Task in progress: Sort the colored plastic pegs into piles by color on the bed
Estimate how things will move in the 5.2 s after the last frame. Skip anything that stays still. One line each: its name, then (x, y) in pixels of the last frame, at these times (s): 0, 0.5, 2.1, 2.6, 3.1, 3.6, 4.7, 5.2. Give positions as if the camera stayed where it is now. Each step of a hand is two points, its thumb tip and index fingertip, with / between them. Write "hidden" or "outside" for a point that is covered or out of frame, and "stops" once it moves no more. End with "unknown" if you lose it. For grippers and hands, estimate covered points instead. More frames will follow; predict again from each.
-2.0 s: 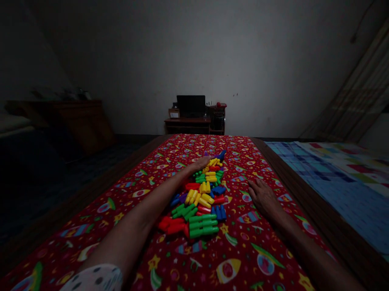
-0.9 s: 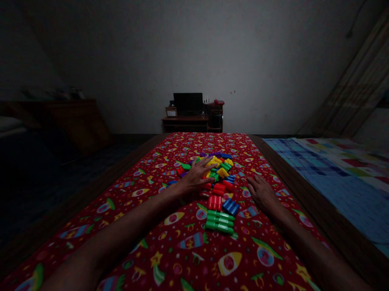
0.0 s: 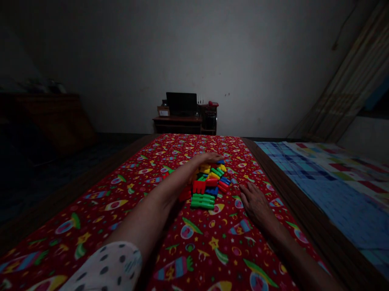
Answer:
blue peg: (224, 182) (224, 182) (224, 182) (228, 178) (245, 163) (238, 162) stops
blue peg: hidden hidden hidden hidden (213, 169) (212, 158) (249, 163) (239, 160)
blue peg: hidden hidden (167, 195) (167, 195) (167, 195) (167, 195) (178, 174) (189, 173)
right hand: (242, 194)/(239, 186) (242, 194)/(239, 186) (243, 192)/(238, 187) (227, 182)/(229, 184) (245, 159)/(248, 162) (211, 160)/(209, 160) (249, 158)/(251, 160) (191, 173)/(189, 174)

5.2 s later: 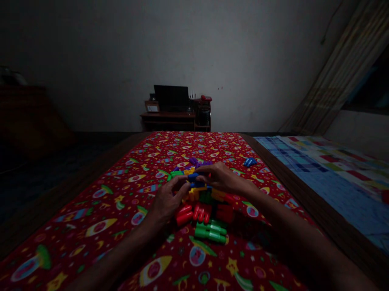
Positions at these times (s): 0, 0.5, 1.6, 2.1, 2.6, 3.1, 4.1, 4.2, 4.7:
red triple peg: (184, 214) (184, 214) (184, 214) (184, 214) (184, 214) (179, 235) (184, 248) stops
blue peg: (195, 179) (256, 163) (257, 163) hidden hidden hidden hidden hidden hidden
blue peg: hidden hidden (205, 182) (246, 161) (252, 162) hidden hidden hidden hidden
left hand: (189, 184)/(191, 181) (158, 177)/(158, 168) (161, 181)/(166, 174) (161, 181)/(166, 175) (161, 180)/(167, 175) (189, 191)/(189, 185) (179, 186)/(184, 181) (183, 191)/(189, 187) (191, 199)/(197, 199)
right hand: (197, 179)/(194, 180) (259, 160)/(258, 165) (209, 185)/(208, 182) (249, 162)/(249, 164) (209, 190)/(209, 188) (199, 188)/(197, 188) (210, 217)/(209, 204) (208, 215)/(204, 200) (222, 184)/(222, 186)

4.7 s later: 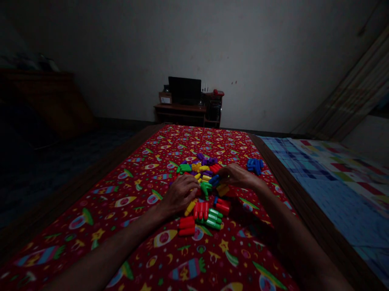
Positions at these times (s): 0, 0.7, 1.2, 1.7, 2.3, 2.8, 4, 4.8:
red triple peg: (222, 206) (222, 206) (226, 212) (229, 219) (227, 228) stops
blue peg: (215, 181) (255, 166) hidden hidden hidden hidden hidden hidden
blue peg: hidden hidden hidden hidden hidden (187, 169) (221, 165) (255, 164)
left hand: (196, 189)/(200, 190) (196, 188)/(200, 191) (195, 189)/(200, 190) (195, 189)/(200, 191) (181, 174)/(185, 175) (186, 164)/(189, 161) (212, 171)/(214, 166) (172, 199)/(181, 191)
right hand: (223, 181)/(223, 182) (224, 189)/(222, 192) unknown

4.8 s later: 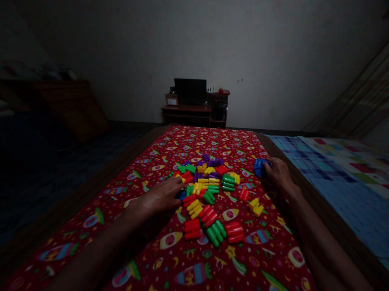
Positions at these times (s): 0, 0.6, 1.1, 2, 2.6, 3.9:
yellow triple peg: (256, 207) (256, 207) (256, 207) (256, 207) (248, 210) (216, 212)
blue peg: (181, 195) (198, 187) (233, 161) (257, 168) (260, 167) hidden
purple peg: hidden hidden hidden hidden (215, 163) (204, 168)
left hand: (178, 201)/(187, 192) (196, 186)/(203, 174) (201, 180)/(205, 177) (171, 166)/(174, 160) (166, 165)/(170, 160) (176, 170)/(183, 168)
right hand: (264, 163)/(263, 160) (213, 191)/(203, 177) (238, 166)/(237, 163) (255, 159)/(249, 158) (245, 182)/(239, 171) (203, 176)/(199, 169)

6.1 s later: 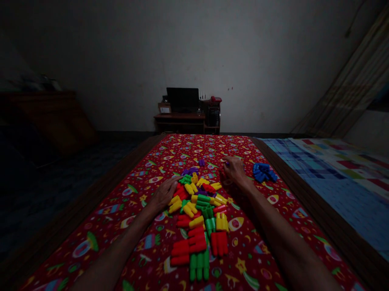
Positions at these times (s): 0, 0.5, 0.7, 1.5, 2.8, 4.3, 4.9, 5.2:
purple peg: (201, 162) (201, 162) (201, 162) (201, 162) (225, 163) (228, 166) hidden hidden
purple peg: (190, 171) (190, 171) (190, 171) (190, 171) (190, 171) (186, 173) (229, 164) (234, 168)
right hand: (224, 164)/(220, 161) (198, 181)/(193, 178) (198, 179)/(195, 175) (239, 165)/(235, 163) (227, 160)/(229, 163) (191, 173)/(179, 176) (233, 165)/(229, 162) (242, 171)/(239, 172)

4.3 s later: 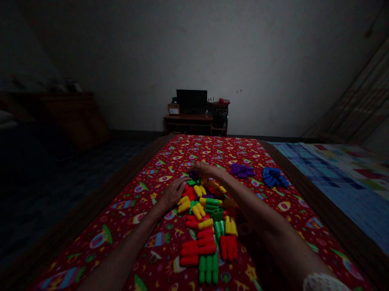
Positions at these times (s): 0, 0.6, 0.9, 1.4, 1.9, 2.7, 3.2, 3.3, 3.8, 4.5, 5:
purple peg: (194, 174) (238, 167) (243, 171) hidden hidden hidden hidden hidden hidden hidden hidden
purple peg: hidden hidden hidden hidden hidden hidden (220, 196) (220, 196) (219, 195) (245, 173) (246, 176)
right hand: (200, 174)/(188, 175) (242, 168)/(238, 165) (252, 175)/(248, 175) (226, 178)/(221, 178) (217, 183)/(212, 176) (210, 188)/(206, 186) (245, 166)/(246, 165) (245, 164)/(247, 161) (222, 201)/(216, 197) (248, 174)/(248, 172) (209, 197)/(210, 198)

